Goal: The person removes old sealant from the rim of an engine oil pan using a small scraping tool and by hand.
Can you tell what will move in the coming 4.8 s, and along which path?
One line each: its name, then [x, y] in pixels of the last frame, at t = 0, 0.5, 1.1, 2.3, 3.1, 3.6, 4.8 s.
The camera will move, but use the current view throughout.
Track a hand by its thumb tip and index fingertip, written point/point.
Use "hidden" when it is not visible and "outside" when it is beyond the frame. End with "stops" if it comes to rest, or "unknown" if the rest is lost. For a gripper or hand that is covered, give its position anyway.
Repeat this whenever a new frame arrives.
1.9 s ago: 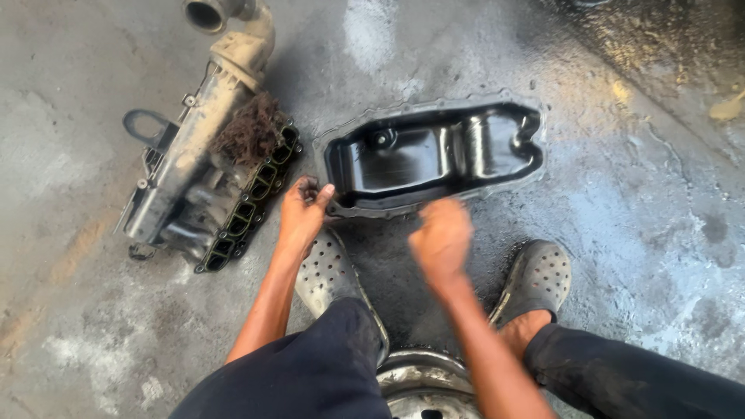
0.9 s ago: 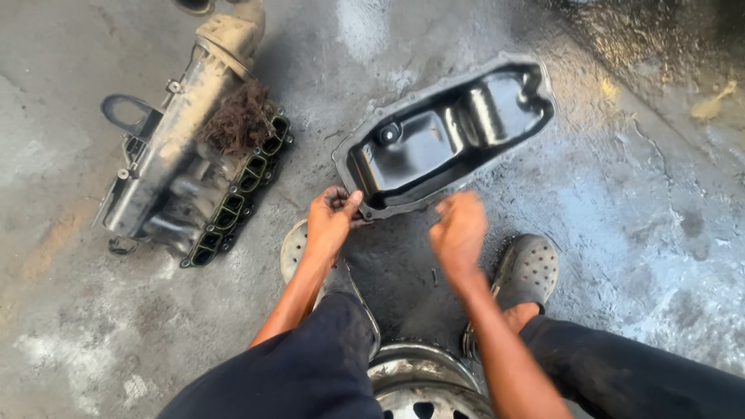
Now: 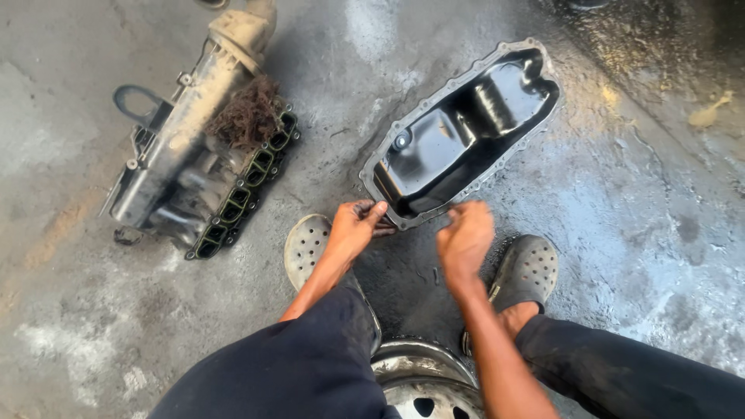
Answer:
black engine oil pan: [459, 134] [460, 140] [462, 135] [462, 135] [475, 135] [483, 143] [461, 141]
small metal scraper blade: [449, 208] [414, 227] [470, 220] [468, 224] [463, 225] [467, 231] [463, 200]
left hand: [381, 203]/[387, 211] [379, 202]/[386, 210] [383, 211]/[375, 208] [371, 258]/[384, 233] [401, 228]/[412, 215] [401, 207]/[407, 196] [376, 207]/[376, 202]
right hand: [444, 223]/[440, 221] [432, 229]/[430, 221] [468, 224]/[471, 223] [466, 229]/[470, 226] [462, 230]/[467, 228] [467, 234]/[472, 232] [466, 208]/[469, 207]

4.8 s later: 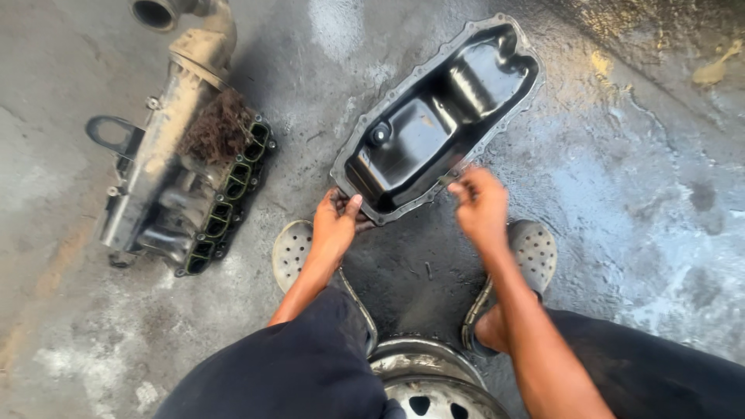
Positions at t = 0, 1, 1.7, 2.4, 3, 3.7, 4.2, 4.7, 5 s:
small metal scraper blade: [447, 182] [449, 182] [459, 202] [448, 178] [450, 174] [436, 188] [434, 196] [453, 203] [458, 210]
left hand: [357, 199]/[357, 193] [357, 195]/[358, 194] [409, 200]/[400, 172] [340, 190]/[331, 190] [341, 189]/[338, 193] [341, 188]/[340, 191] [343, 187]/[340, 189] [389, 195]/[373, 177] [427, 199]/[417, 187]
right hand: [450, 191]/[454, 188] [453, 192]/[447, 180] [459, 202]/[460, 195] [458, 180]/[454, 171] [467, 179]/[455, 173] [455, 194]/[443, 184] [448, 206]/[444, 193] [453, 209]/[455, 203] [458, 217]/[460, 212]

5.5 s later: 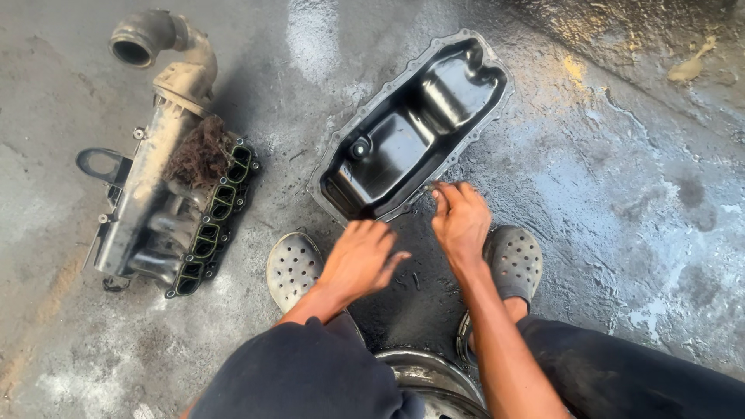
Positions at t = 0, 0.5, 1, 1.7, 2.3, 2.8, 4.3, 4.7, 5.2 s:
small metal scraper blade: [432, 187] [418, 198] [415, 197] [420, 190] [411, 201] [407, 203] [404, 202] [416, 188] [420, 196]
left hand: [400, 250]/[386, 234] [367, 235]/[344, 203] [368, 242]/[344, 202] [366, 240]/[343, 203] [363, 240]/[342, 200] stops
right hand: [439, 193]/[439, 185] [437, 200]/[431, 185] [434, 203]/[427, 186] [429, 196]/[427, 188] [424, 196]/[423, 188] [422, 200]/[419, 195] [415, 201]/[414, 192] [418, 198]/[416, 191] [418, 211]/[416, 200]

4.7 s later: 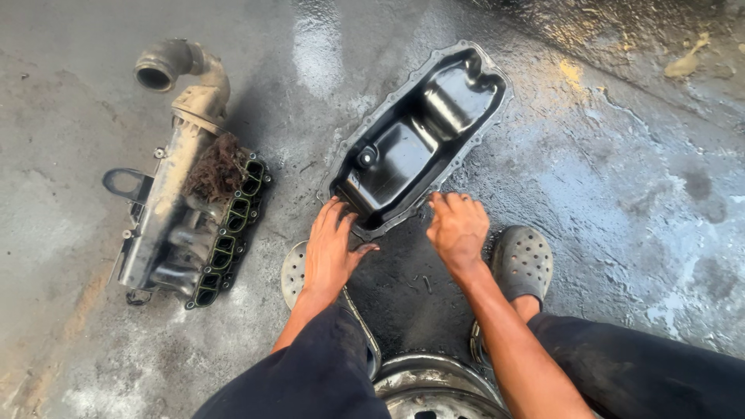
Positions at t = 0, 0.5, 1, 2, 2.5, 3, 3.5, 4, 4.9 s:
black engine oil pan: [417, 140] [416, 142] [414, 141] [410, 144] [413, 148] [410, 137] [427, 125] [422, 127] [416, 127]
small metal scraper blade: [430, 199] [433, 207] [423, 205] [440, 187] [457, 180] [454, 179] stops
left hand: [374, 250]/[353, 214] [375, 250]/[352, 214] [374, 250]/[351, 214] [370, 251]/[349, 215] [376, 249]/[354, 216] [429, 185]/[423, 181] [433, 233]/[421, 208] [420, 221]/[406, 193] [422, 224]/[407, 195]
right hand: [432, 209]/[430, 202] [433, 222]/[430, 211] [430, 209]/[433, 200] [439, 198]/[437, 189] [466, 183]/[460, 180] [656, 178]/[608, 136] [488, 177]/[489, 167] [452, 177]/[457, 171] [448, 185]/[452, 183]

